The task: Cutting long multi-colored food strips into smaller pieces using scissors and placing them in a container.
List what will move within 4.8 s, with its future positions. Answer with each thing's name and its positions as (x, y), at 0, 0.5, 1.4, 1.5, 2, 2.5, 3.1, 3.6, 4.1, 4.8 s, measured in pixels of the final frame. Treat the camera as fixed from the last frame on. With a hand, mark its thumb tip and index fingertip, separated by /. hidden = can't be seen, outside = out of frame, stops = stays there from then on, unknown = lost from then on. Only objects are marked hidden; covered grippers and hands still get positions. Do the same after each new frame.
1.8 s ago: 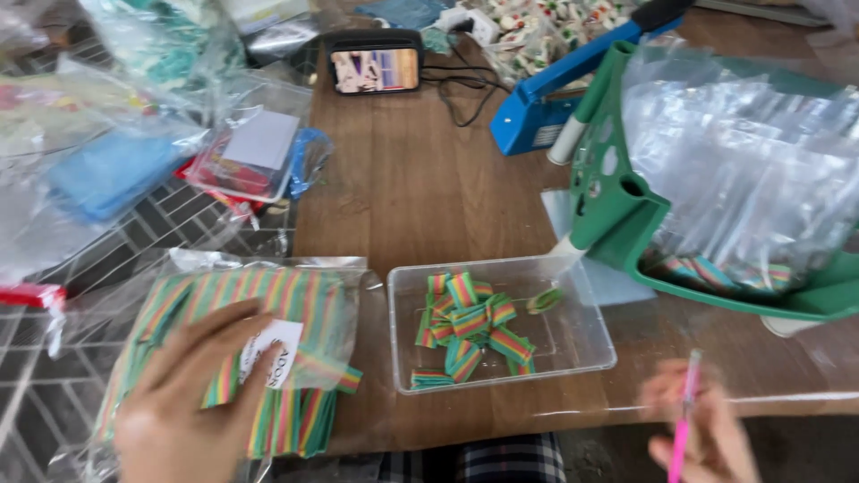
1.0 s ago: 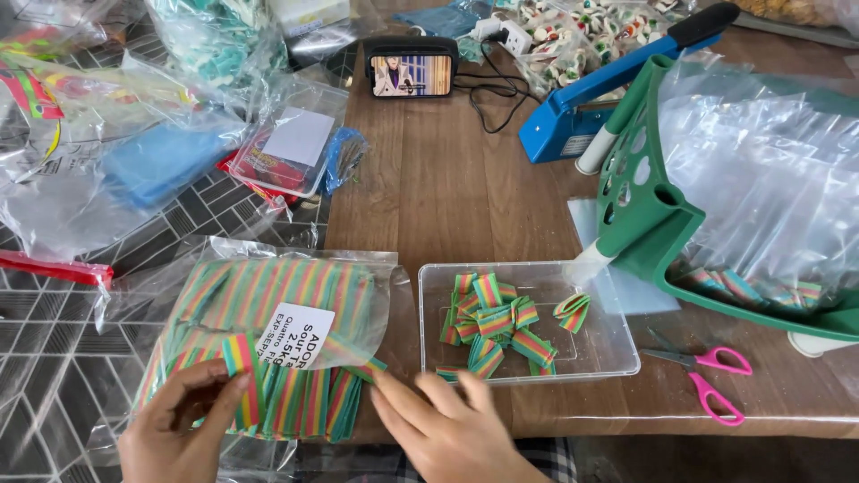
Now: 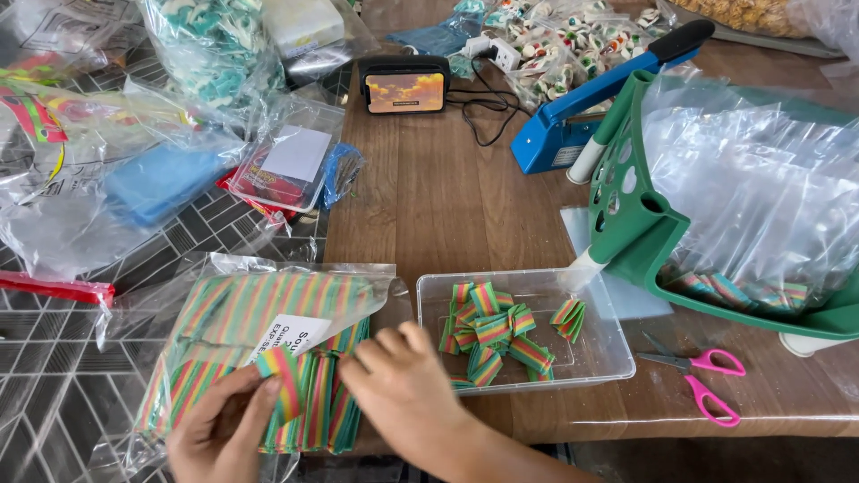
rainbow candy strip: (281, 378) (458, 397) (499, 397) (501, 399) (532, 416) (544, 426) (534, 468) (541, 446) (531, 437) (529, 454)
left hand: (281, 387)/(260, 368) (449, 392)/(451, 375) (481, 399)/(488, 378) (484, 399)/(492, 379) (533, 431)/(531, 375) (529, 440)/(543, 399) outside/(516, 454) (533, 479)/(512, 432) (513, 474)/(500, 456) outside/(514, 475)
right hand: (362, 373)/(355, 372) (468, 373)/(470, 368) (503, 379)/(498, 360) (505, 378)/(504, 365) (544, 402)/(548, 399) (553, 423)/(548, 403) (573, 453)/(572, 441) (581, 439)/(584, 430) (561, 459)/(571, 447) (531, 482)/(537, 470)

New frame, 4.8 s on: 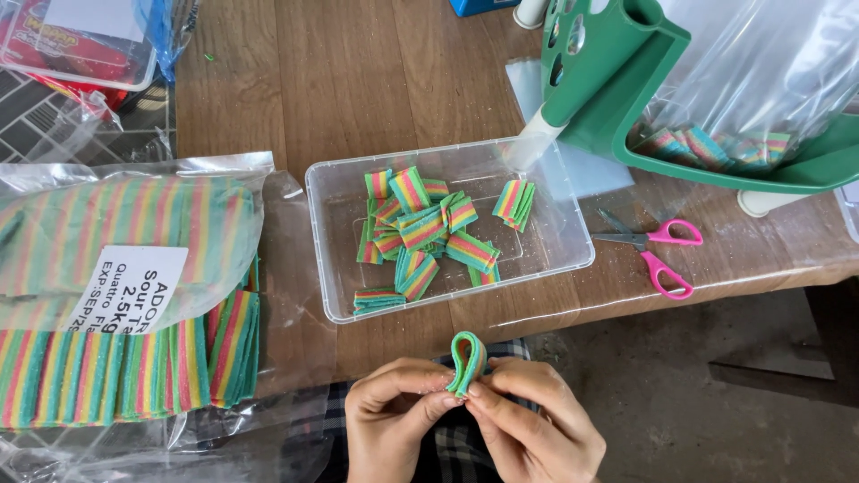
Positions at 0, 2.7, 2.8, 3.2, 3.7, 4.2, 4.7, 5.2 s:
pink-handled scissors: (651, 248) (501, 405) (552, 407) (698, 310) (643, 240) stops
rainbow candy strip: (466, 362) (455, 369) (466, 365) (419, 206) (422, 233) stops
left hand: (460, 397)/(452, 384) (436, 371)/(468, 339) (439, 364)/(479, 326) (412, 241)/(443, 210) (287, 318)/(282, 282) (200, 419)/(175, 351) (159, 400)/(166, 372) (225, 408)/(229, 367)
right hand: (468, 394)/(474, 382) (586, 446)/(557, 444) (629, 445)/(571, 436) (666, 347)/(674, 336) (641, 256)/(676, 235) (528, 361)/(531, 345) (511, 370)/(506, 360) (472, 389)/(468, 384)

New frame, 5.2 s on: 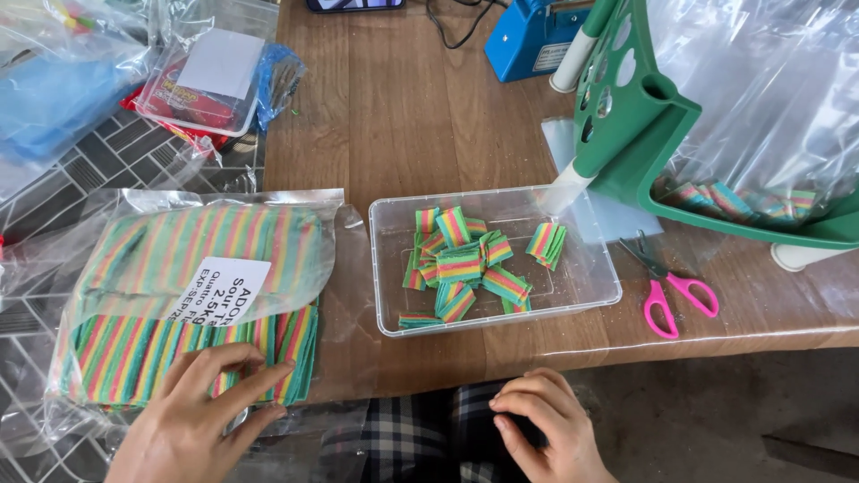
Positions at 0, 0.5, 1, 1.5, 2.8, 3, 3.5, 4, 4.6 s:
rainbow candy strip: hidden hidden (303, 329) (304, 336) (272, 325) (374, 339) (472, 381) (468, 397) (470, 404)
left hand: (276, 409)/(285, 371) (256, 388)/(265, 391) (268, 372)/(281, 362) (255, 364)/(282, 362) (256, 324)/(239, 320) (366, 335)/(345, 333) (451, 374)/(449, 368) (447, 387)/(444, 368) (457, 395)/(457, 378)
right hand: (498, 413)/(494, 408) (486, 416)/(483, 423) (442, 447)/(438, 458) (455, 455)/(451, 482) (357, 418)/(338, 407) (443, 404)/(438, 397) (491, 366)/(501, 336) (484, 376)/(495, 358) (484, 386)/(495, 369)

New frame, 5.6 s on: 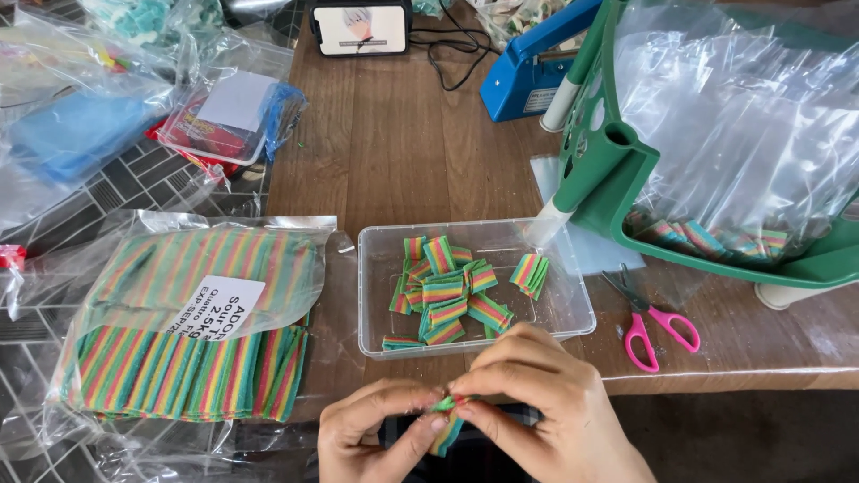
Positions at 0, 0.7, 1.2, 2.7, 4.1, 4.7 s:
rainbow candy strip: (447, 420) (455, 374) (482, 423) (465, 395) (464, 403) (418, 383)
left hand: (445, 419)/(440, 396) (436, 404)/(429, 390) (440, 438)/(430, 414) (453, 415)/(445, 395) (450, 443)/(439, 411) (403, 381)/(429, 371)
right hand: (454, 403)/(454, 390) (479, 382)/(488, 361) (526, 415)/(515, 405) (459, 415)/(471, 408) (458, 445)/(468, 421) (640, 367)/(663, 338)

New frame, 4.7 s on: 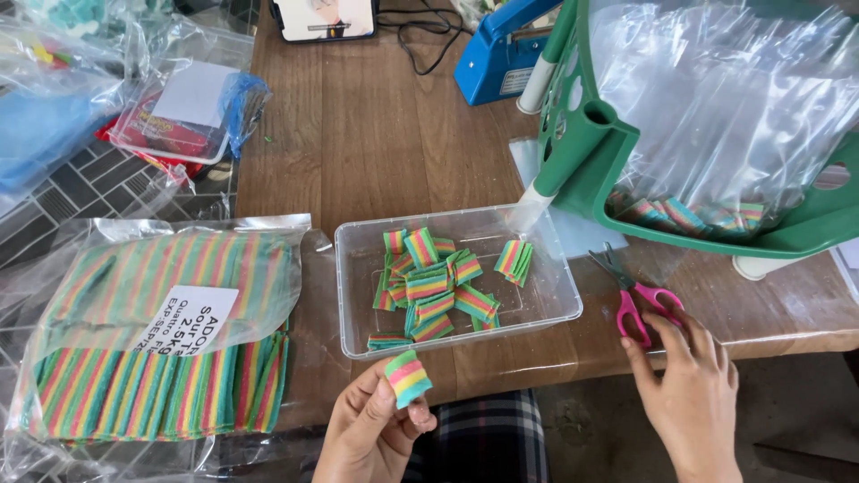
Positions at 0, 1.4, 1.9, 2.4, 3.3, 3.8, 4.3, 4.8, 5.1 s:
pink-handled scissors: (636, 295) hidden hidden (516, 454) (610, 295) stops
rainbow candy strip: (407, 378) (452, 414) (461, 429) (447, 414) (491, 282) stops
stack of rainbow candy strips: hidden hidden hidden hidden hidden hidden (177, 391) (156, 363) (69, 318)
left hand: (389, 380)/(416, 368) (432, 422)/(454, 378) (450, 434)/(467, 396) (428, 420)/(456, 378) (199, 450)/(202, 391) (190, 439)/(199, 390) (198, 433)/(200, 385) (123, 353)/(133, 356) (0, 371)/outside

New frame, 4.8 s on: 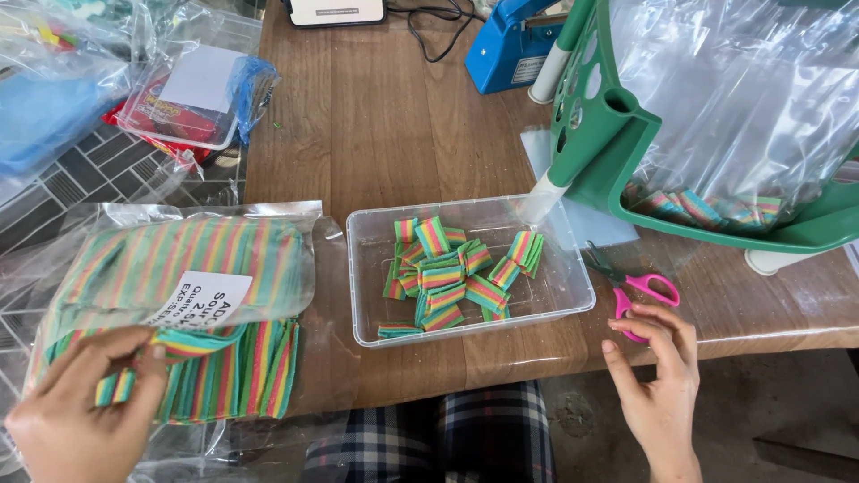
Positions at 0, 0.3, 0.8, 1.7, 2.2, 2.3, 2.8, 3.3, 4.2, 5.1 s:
stack of rainbow candy strips: (174, 349) (84, 304) (179, 354) (198, 380) (336, 416) (326, 417) (165, 372) stops
thin rainbow candy strip: hidden hidden hidden hidden (381, 416) (387, 409) (467, 371) (445, 424) (447, 386) (451, 411)
left hand: (141, 339)/(150, 342) (17, 356)/(2, 309) (141, 353)/(114, 336) (205, 378)/(193, 358) (345, 419)/(341, 394) (321, 408)/(323, 390) (159, 344)/(117, 342) (441, 445)/(431, 425) (436, 410)/(430, 378) (429, 418)/(440, 405)
right hand: (609, 341)/(614, 322) (608, 344)/(613, 326) (611, 347)/(617, 332) (531, 387)/(532, 366) (367, 421)/(376, 409) (374, 414)/(382, 404) (482, 365)/(469, 356) (457, 433)/(449, 414) (461, 375)/(477, 360) (470, 417)/(454, 407)

